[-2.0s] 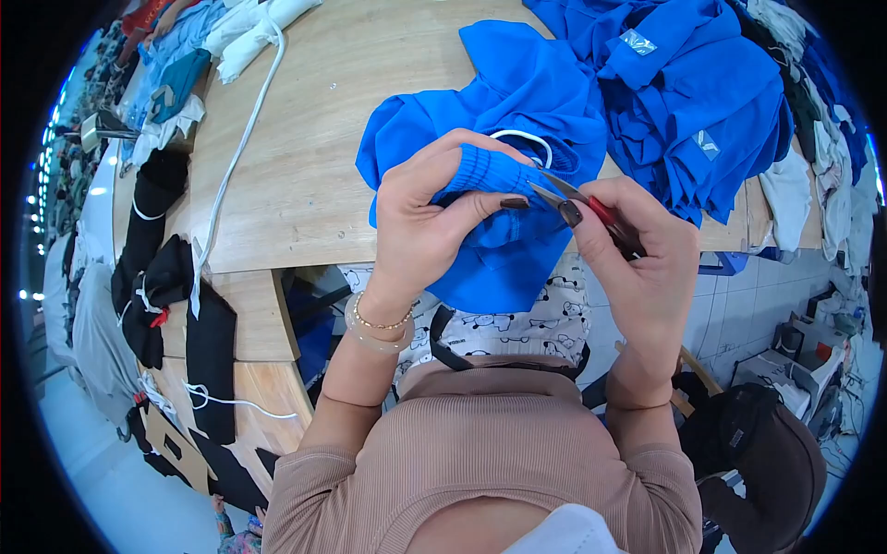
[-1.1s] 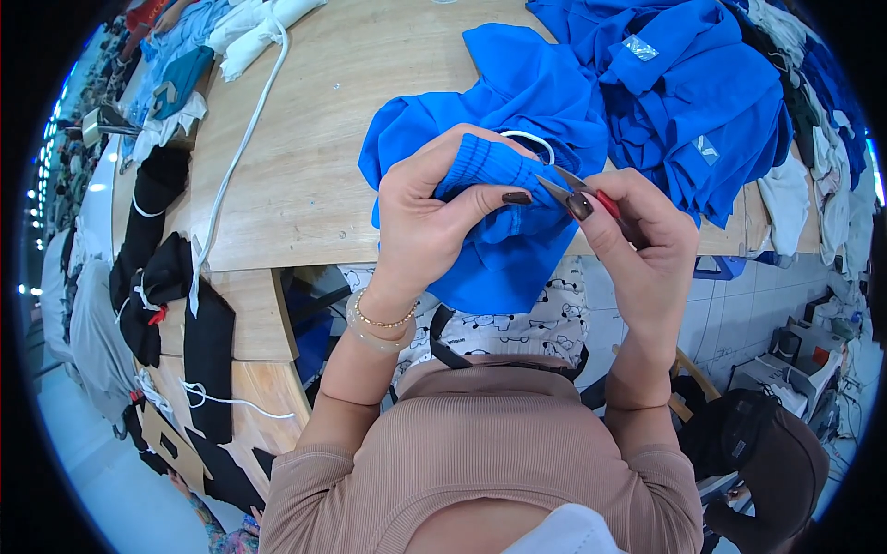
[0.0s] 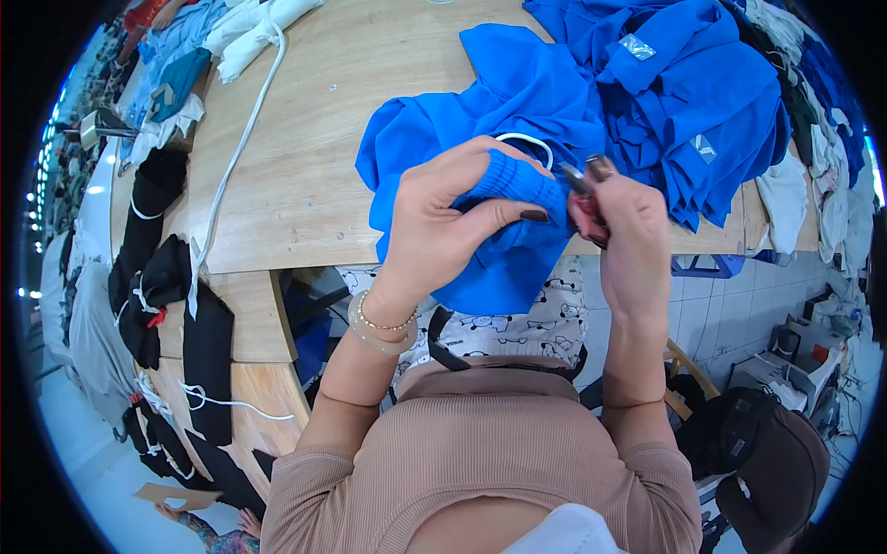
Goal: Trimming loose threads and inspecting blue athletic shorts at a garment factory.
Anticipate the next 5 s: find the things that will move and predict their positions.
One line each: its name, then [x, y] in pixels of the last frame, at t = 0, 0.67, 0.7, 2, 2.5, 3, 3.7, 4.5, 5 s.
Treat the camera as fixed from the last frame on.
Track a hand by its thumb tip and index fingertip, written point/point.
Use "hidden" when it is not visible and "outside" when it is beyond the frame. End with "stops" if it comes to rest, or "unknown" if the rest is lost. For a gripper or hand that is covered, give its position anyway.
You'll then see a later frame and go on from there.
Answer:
red-handled thread snips: [585, 205] [601, 210] [601, 210] [624, 211] [579, 205] [581, 204] [578, 200] [596, 192] [577, 195]
left hand: [533, 204]/[534, 174] [524, 196]/[529, 168] [524, 196]/[529, 168] [526, 198]/[527, 174] [522, 191]/[519, 166] [522, 191]/[521, 169] [522, 191]/[519, 167] [525, 192]/[524, 154] [523, 186]/[524, 158]
right hand: [606, 167]/[576, 214] [575, 218]/[581, 221] [575, 218]/[581, 221] [650, 173]/[594, 195] [595, 187]/[574, 213] [592, 186]/[579, 212] [589, 183]/[574, 214] [604, 166]/[575, 205] [586, 183]/[585, 212]

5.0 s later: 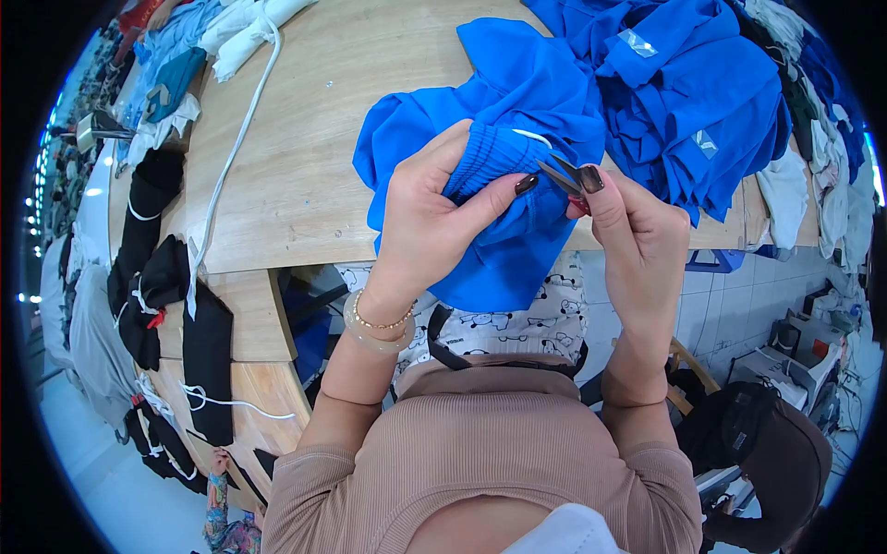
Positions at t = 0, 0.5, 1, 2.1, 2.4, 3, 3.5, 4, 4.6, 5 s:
red-handled thread snips: [577, 191] [571, 186] [621, 144] [585, 187] [581, 183] [577, 178] [585, 128] [641, 167] [582, 185] [564, 194]
left hand: [521, 182]/[521, 154] [517, 183]/[519, 154] [524, 190]/[526, 163] [503, 177]/[500, 157] [502, 177]/[501, 159] [502, 179]/[500, 160] [520, 189]/[511, 167] [510, 189]/[509, 166] [498, 195]/[505, 177] [485, 198]/[492, 189]
right hand: [586, 179]/[584, 208] [585, 173]/[570, 199] [595, 147]/[571, 142] [566, 193]/[573, 178] [561, 184]/[567, 173] [561, 185]/[566, 171] [547, 143]/[555, 128] [572, 160]/[589, 131] [549, 168]/[548, 157] [539, 179]/[535, 168]

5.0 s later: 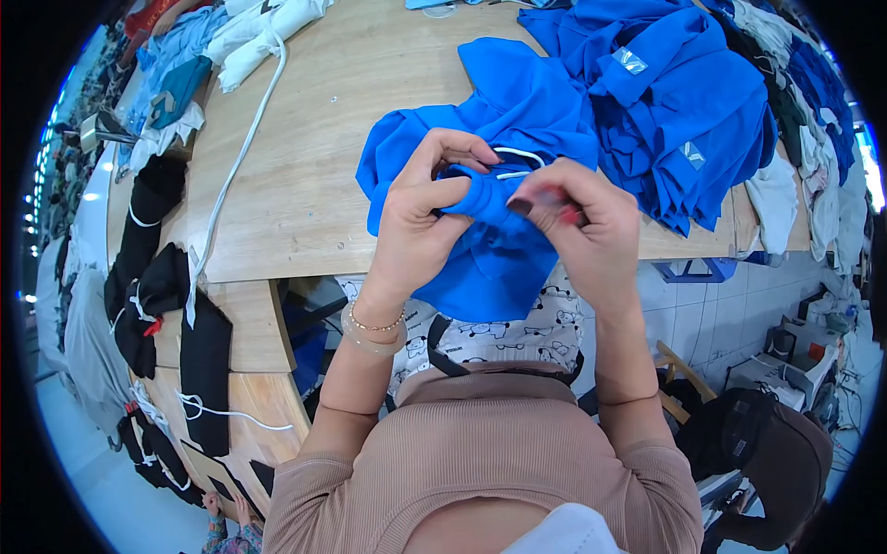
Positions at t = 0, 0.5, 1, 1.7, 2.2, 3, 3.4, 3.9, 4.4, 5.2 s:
blue shorts with white drawstring: [492, 186] [491, 186] [493, 177] [457, 202] [459, 211] [467, 214] [453, 181] [444, 192] stops
red-handled thread snips: [561, 205] [609, 160] [663, 147] [491, 89] [497, 69] [537, 105] [523, 285] [537, 205] [525, 212] [522, 207]
left hand: [488, 210]/[494, 201] [474, 208]/[483, 199] [476, 204]/[485, 186] [405, 174]/[425, 161] [426, 153]/[430, 162] [424, 163]/[421, 136] [435, 218]/[425, 208] [438, 257]/[451, 262] [443, 258]/[458, 260] [449, 260]/[466, 266]
right hand: [539, 191]/[535, 181] [557, 163]/[556, 161] [632, 128]/[618, 133] [467, 117]/[424, 110] [481, 103]/[471, 107] [499, 128]/[489, 106] [489, 288]/[479, 257] [533, 258]/[534, 193] [521, 260]/[533, 198] [506, 254]/[524, 218]

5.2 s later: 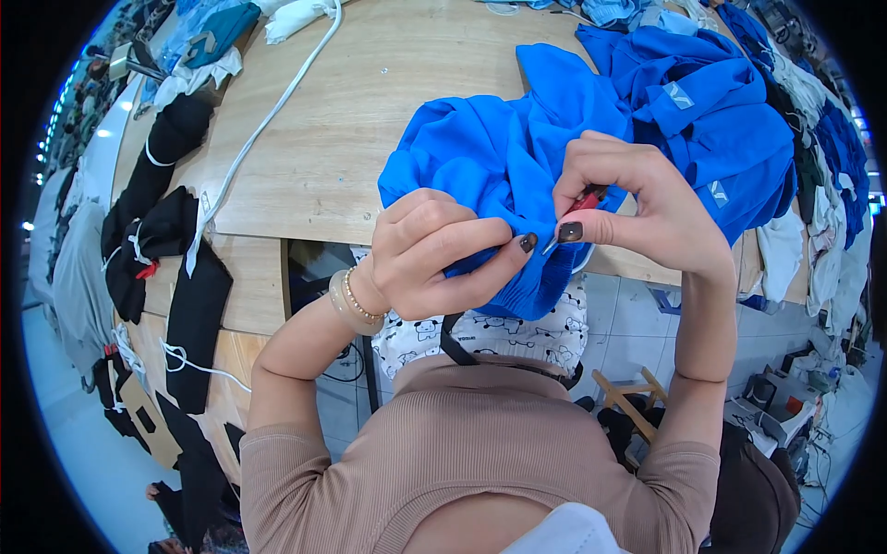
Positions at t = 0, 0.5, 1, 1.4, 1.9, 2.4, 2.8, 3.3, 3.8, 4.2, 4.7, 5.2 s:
blue shorts with white drawstring: [509, 176] [512, 175] [513, 175] [513, 173] [513, 174] [500, 198] [512, 176] [498, 172] [506, 185] [502, 187] [494, 177] [505, 179]
red-handled thread snips: [582, 206] [576, 209] [584, 207] [584, 207] [573, 208] [565, 190] [683, 125] [526, 192] [566, 277] [563, 298] [544, 209] [572, 95]
left hand: [497, 244]/[520, 252] [498, 243]/[520, 250] [502, 241]/[520, 248] [504, 240]/[522, 246] [504, 241]/[518, 246] [474, 184]/[462, 165] [425, 164]/[415, 148] [368, 130]/[366, 123] [426, 253]/[416, 240] [413, 205]/[436, 197] [428, 159]/[474, 161] [432, 143]/[482, 146]
right hand: [564, 246]/[578, 217] [560, 243]/[572, 224] [569, 244]/[585, 211] [572, 244]/[585, 210] [559, 245]/[567, 223] [515, 172]/[505, 157] [633, 97]/[627, 102] [534, 195]/[535, 171] [558, 260]/[565, 242] [555, 279]/[561, 264] [524, 196]/[514, 154] [514, 86]/[518, 87]

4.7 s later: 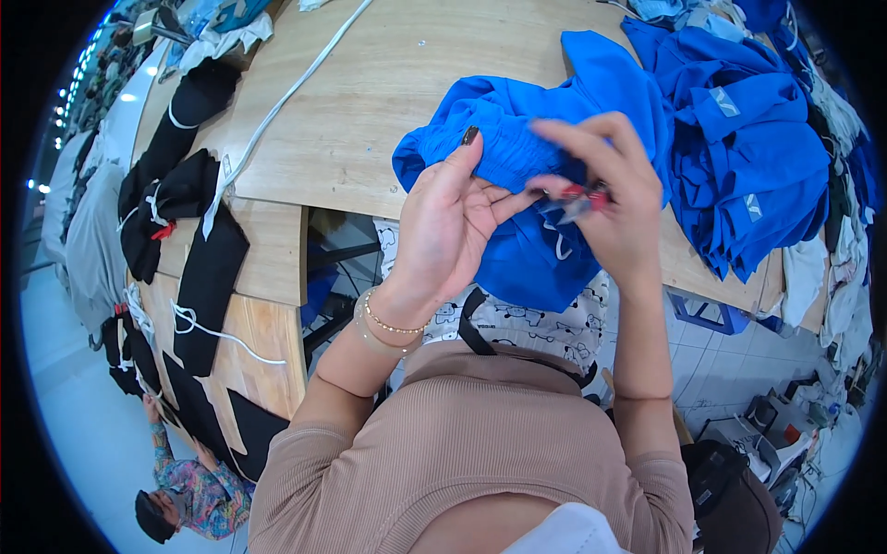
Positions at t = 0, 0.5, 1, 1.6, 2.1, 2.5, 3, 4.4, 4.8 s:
blue shorts with white drawstring: [534, 161] [546, 163] [552, 162] [557, 162] [563, 159] [561, 160] [556, 156] [537, 172] [547, 118]
red-handled thread snips: [583, 199] [623, 84] [611, 57] [711, 79] [787, 73] [804, 71] [682, 109] [645, 130] [533, 192]
left hand: [466, 134]/[514, 141] [472, 118]/[525, 127] [515, 136]/[532, 131] [517, 138]/[530, 132] [519, 140]/[534, 134] [527, 140]/[544, 133] [520, 134]/[538, 128] [490, 131]/[509, 141] [491, 135]/[511, 155]
right hand: [563, 184]/[558, 139] [563, 68]/[567, 69] [551, 58]/[562, 71] [657, 48]/[639, 63] [769, 62]/[743, 73] [762, 31]/[748, 37] [687, 107]/[673, 94] [579, 128]/[581, 101] [534, 166]/[532, 144]

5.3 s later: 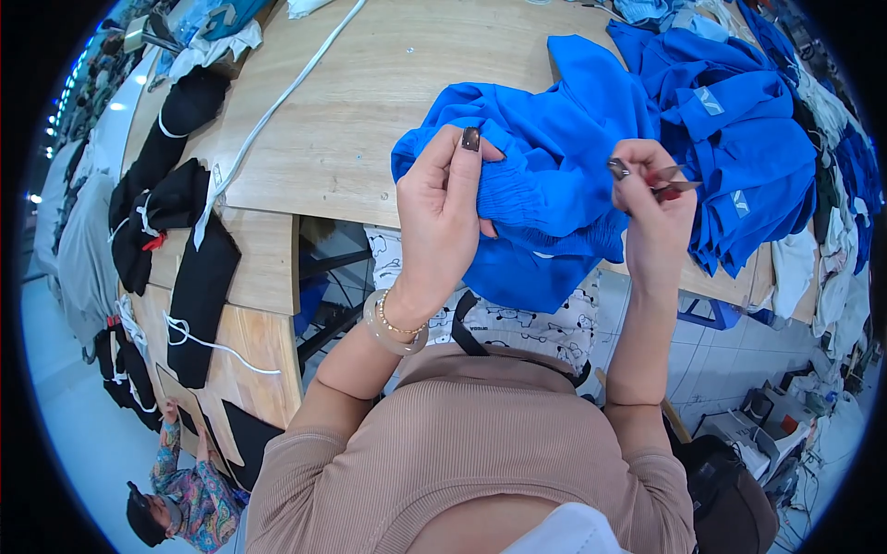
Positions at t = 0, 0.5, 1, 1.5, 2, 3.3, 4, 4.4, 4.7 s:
blue shorts with white drawstring: [534, 170] [534, 171] [535, 170] [535, 180] [517, 201] [513, 200] [512, 198] stops
red-handled thread snips: [664, 187] [618, 190] [611, 239] [614, 140] [530, 134] [526, 119] [529, 122] [520, 121] [526, 115]
left hand: [471, 136]/[498, 159] [467, 139]/[497, 159] [470, 137]/[483, 148] [483, 137]/[490, 137] [455, 106]/[478, 114] stops
right hand: [605, 174]/[604, 157] [568, 165]/[565, 153] [578, 249]/[573, 231] [609, 156]/[606, 139] [527, 146]/[539, 121] [512, 131]/[530, 113] [518, 134]/[533, 114] [514, 138]/[529, 111] [523, 131]/[536, 104]

